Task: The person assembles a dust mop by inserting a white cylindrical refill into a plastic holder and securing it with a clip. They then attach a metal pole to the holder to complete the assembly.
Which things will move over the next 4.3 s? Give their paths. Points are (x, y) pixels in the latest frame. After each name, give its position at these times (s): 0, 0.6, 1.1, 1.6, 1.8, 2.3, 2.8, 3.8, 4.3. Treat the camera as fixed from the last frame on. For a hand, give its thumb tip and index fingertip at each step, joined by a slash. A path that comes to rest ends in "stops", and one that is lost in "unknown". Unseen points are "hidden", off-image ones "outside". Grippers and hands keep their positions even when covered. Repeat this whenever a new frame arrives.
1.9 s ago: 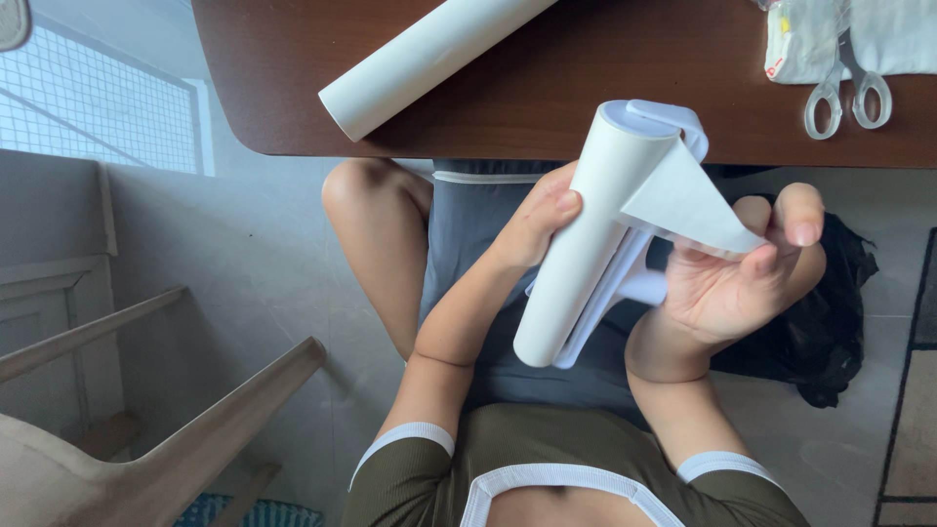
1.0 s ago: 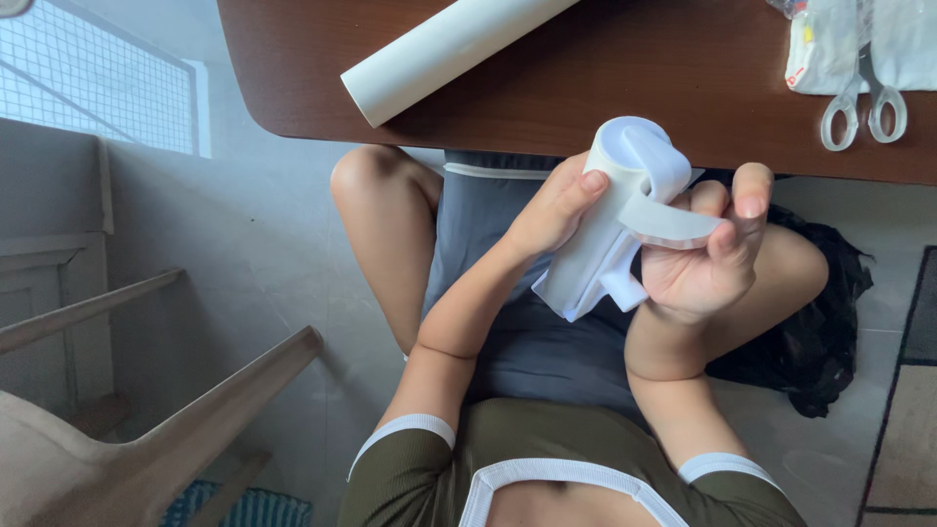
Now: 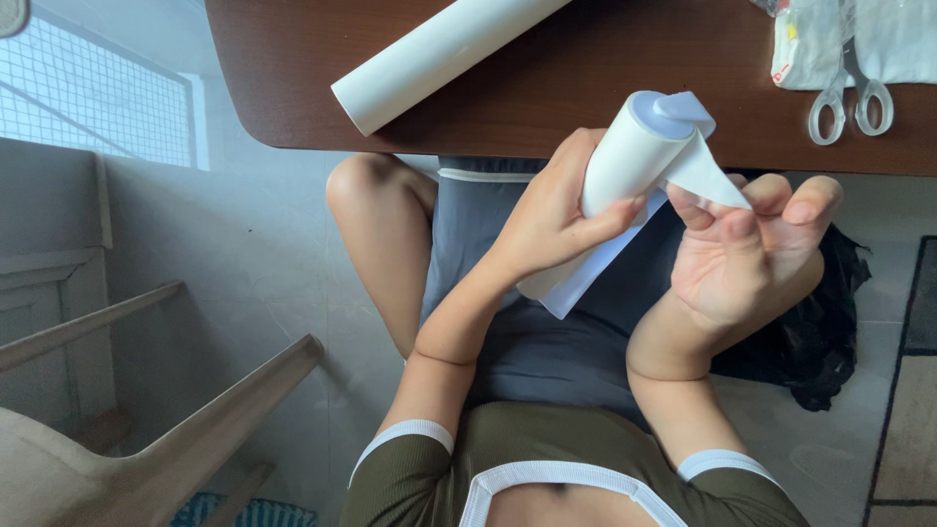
white lint roller head: (608, 190) (612, 187) (601, 188) (620, 191) (618, 195) (637, 187) (573, 205) (502, 127) (522, 114)
translucent plastic roller cover: (593, 263) (593, 263) (593, 263) (593, 263) (593, 263) (593, 263) (593, 263) (593, 263) (568, 250)
left hand: (638, 209)/(626, 145) (644, 195)/(613, 135) (623, 185)/(598, 130) (651, 203)/(617, 143) (640, 204)/(611, 149) (659, 219)/(628, 150) (578, 208)/(575, 137) (514, 132)/(517, 84) (470, 121)/(481, 45)
right hand: (743, 209)/(795, 193) (702, 191)/(765, 213) (623, 184)/(681, 185) (699, 184)/(723, 92) (689, 182)/(728, 92) (758, 188)/(719, 92) (662, 221)/(616, 148) (697, 126)/(673, 112) (581, 219)/(595, 177)

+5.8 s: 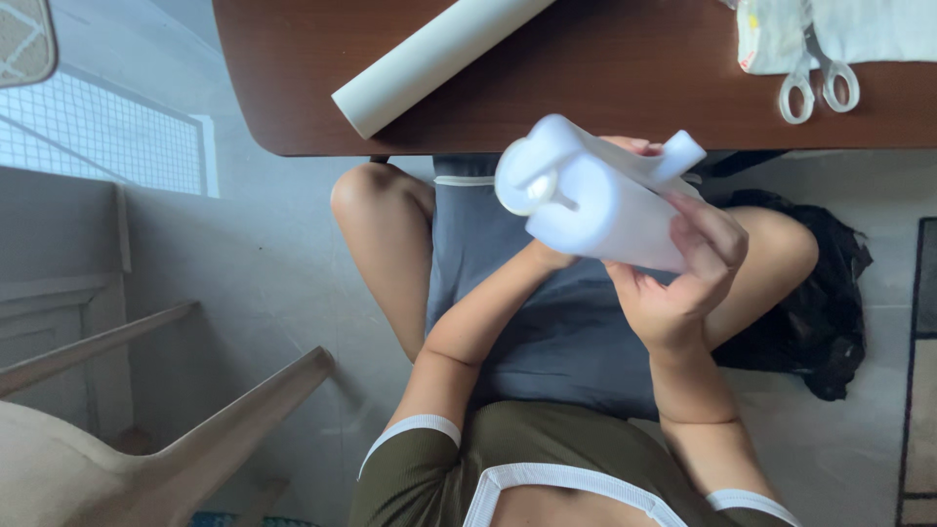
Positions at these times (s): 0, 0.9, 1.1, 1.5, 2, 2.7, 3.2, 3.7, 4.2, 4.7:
white lint roller head: (549, 168) (580, 180) (582, 186) (609, 184) (637, 139) (720, 215) (677, 235) (641, 208) (626, 197) (592, 183)
translucent plastic roller cover: (615, 212) (651, 205) (654, 209) (688, 189) (657, 189) (742, 247) (700, 260) (661, 232) (660, 223) (660, 191)
left hand: (610, 225)/(624, 152) (602, 238)/(613, 128) (601, 244)/(609, 127) (619, 226)/(608, 146) (602, 226)/(609, 125) (701, 248)/(724, 190) (680, 320)/(701, 205) (617, 220)/(653, 184) (594, 201)/(625, 162) (570, 164)/(577, 133)
right hand: (595, 235)/(675, 221) (598, 248)/(694, 205) (599, 252)/(682, 200) (628, 267)/(700, 207) (600, 244)/(691, 205) (711, 215)/(721, 184) (635, 225)/(666, 190) (580, 235)/(602, 197) (582, 243)/(601, 194) (604, 235)/(633, 164)

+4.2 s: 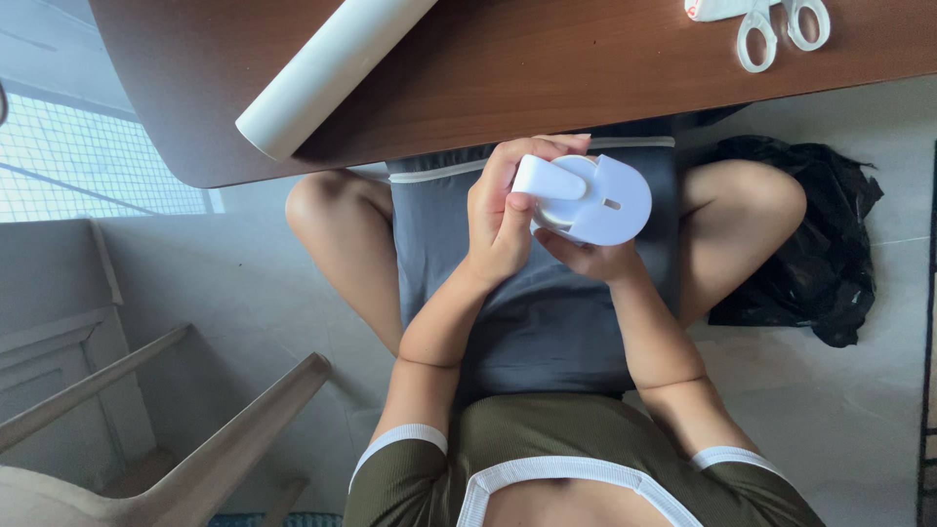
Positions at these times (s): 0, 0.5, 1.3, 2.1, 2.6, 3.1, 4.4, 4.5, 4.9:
white lint roller head: (556, 187) (523, 176) (448, 171) (468, 176) (475, 175) (493, 183) (515, 231) (507, 249) (523, 314)
translucent plastic roller cover: (608, 205) (605, 172) (767, 108) (694, 36) outside outside stops
telescopic metal pole: hidden hidden hidden hidden hidden hidden hidden (710, 128) (700, 212)
left hand: (519, 197)/(556, 150) (494, 162)/(503, 127) (324, 164)/(369, 115) (302, 169)/(337, 113) (308, 166)/(348, 109) (342, 151)/(382, 104) (464, 147)/(490, 110) (476, 161)/(499, 128) (596, 277)/(591, 229)
right hand: (540, 233)/(550, 182) (560, 223)/(580, 146) (791, 107)/(822, 38) outside outside outside unknown

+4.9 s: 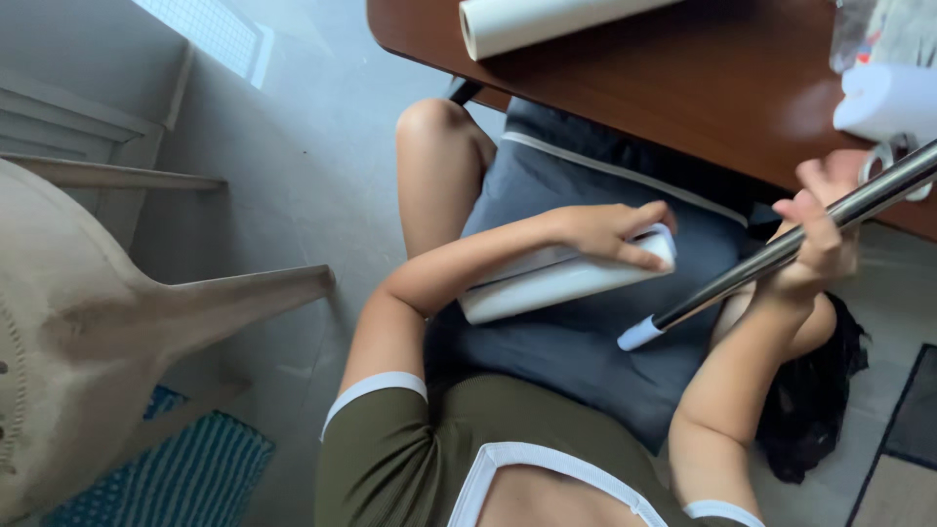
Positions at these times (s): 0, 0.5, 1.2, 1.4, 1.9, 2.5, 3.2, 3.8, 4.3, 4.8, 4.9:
white lint roller head: (568, 278) (570, 315) (574, 298) stops
telescopic metal pole: (805, 234) (850, 274) (670, 174) (650, 177) (656, 171) (554, 138) (528, 139) (539, 158) (533, 191) (584, 177) (588, 183)
left hand: (661, 268)/(668, 228) (647, 344)/(670, 295) (655, 113)/(716, 59) (596, 26)/(651, 12) (519, 43)/(558, 17) (309, 13)/outside (211, 18)/outside (287, 25)/(328, 17) (288, 39)/(329, 23) (436, 84)/(473, 47) (465, 91)/(499, 62)
right hand: (798, 192)/(808, 191) (777, 293)/(873, 270) (653, 246)/(692, 185) (645, 265)/(675, 206) (717, 269)/(749, 269) (744, 263)/(768, 262) (741, 268)/(793, 236) (710, 281)/(736, 267) (709, 336)/(720, 325) (692, 296)/(726, 300) (698, 301)/(728, 299)

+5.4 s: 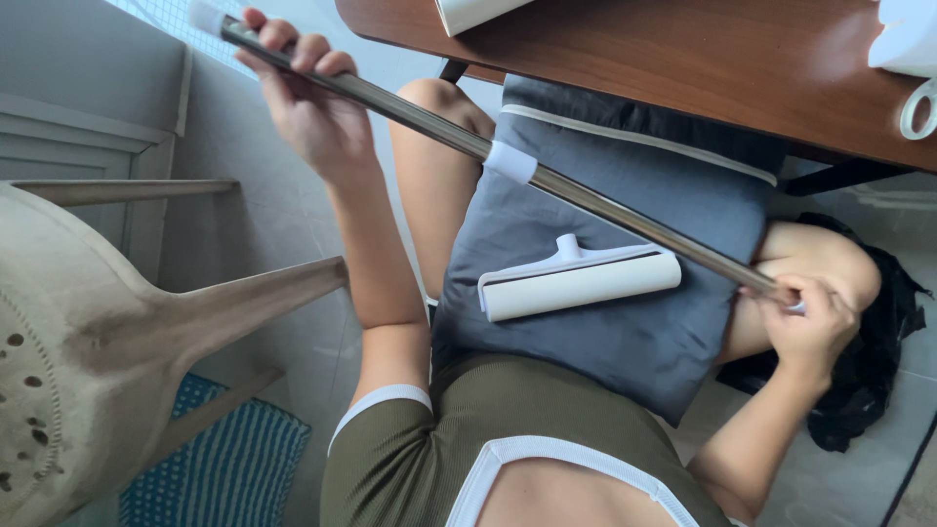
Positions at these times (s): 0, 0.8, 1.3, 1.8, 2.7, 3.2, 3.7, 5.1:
white lint roller head: (580, 281) (580, 281) (580, 281) (580, 281) (580, 281) (580, 281) (580, 281) (557, 235)
telescopic metal pole: (505, 161) (490, 148) (482, 139) (465, 121) (454, 109) (406, 92) (437, 119) (757, 218)
left hand: (236, 63)/(245, 18) (174, 44)/(217, 21) (432, 98)/(457, 101) (392, 51)/(427, 72) (347, 68)/(407, 67) (266, 52)/(312, 48) (312, 104)/(362, 109) (530, 263)/(532, 192)
right hand: (746, 285)/(782, 282) (836, 288)/(846, 285) (752, 295)/(752, 293) (705, 295)/(720, 284) (691, 274)/(725, 255) (775, 224)/(805, 225) (826, 187)/(845, 219) (744, 239)/(772, 219)

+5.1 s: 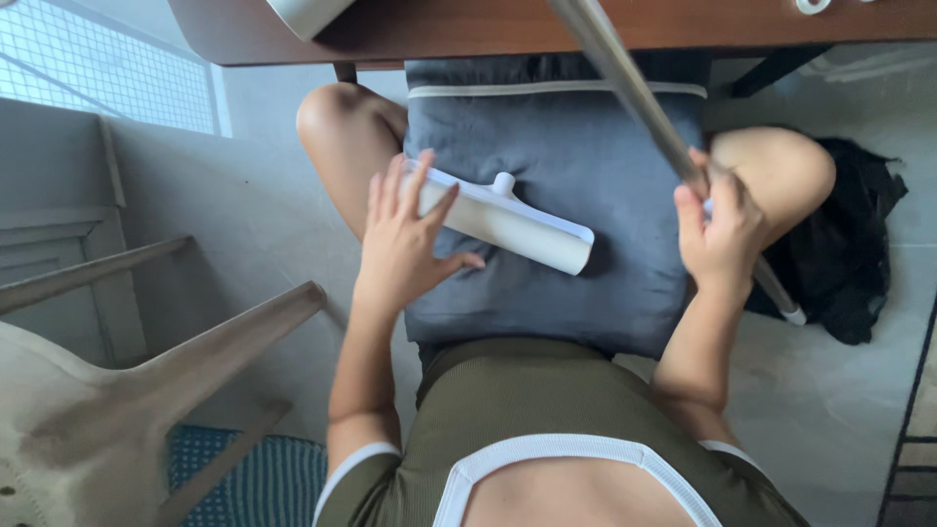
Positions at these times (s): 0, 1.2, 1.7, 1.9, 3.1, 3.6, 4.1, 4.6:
white lint roller head: (498, 220) (542, 250) (517, 239) (455, 191) (380, 169) (462, 193) (514, 184) (521, 175)
telescopic metal pole: (681, 161) (754, 139) (813, 117) (813, 129) (739, 103) (776, 88) (634, 23) (618, 51)
left hand: (474, 255)/(456, 184) (563, 230)/(554, 194) (560, 240)/(545, 207) (498, 201)/(488, 168) (459, 182)/(421, 158) (524, 183)/(486, 173) (562, 174)/(522, 155) (557, 186)/(521, 156)
right hand: (673, 184)/(695, 158) (720, 146)/(704, 144) (775, 139)/(767, 145) (812, 119)/(798, 134) (854, 91)/(858, 71) (883, 88)/(832, 34) (630, 69)/outside (593, 85)/(616, 15)

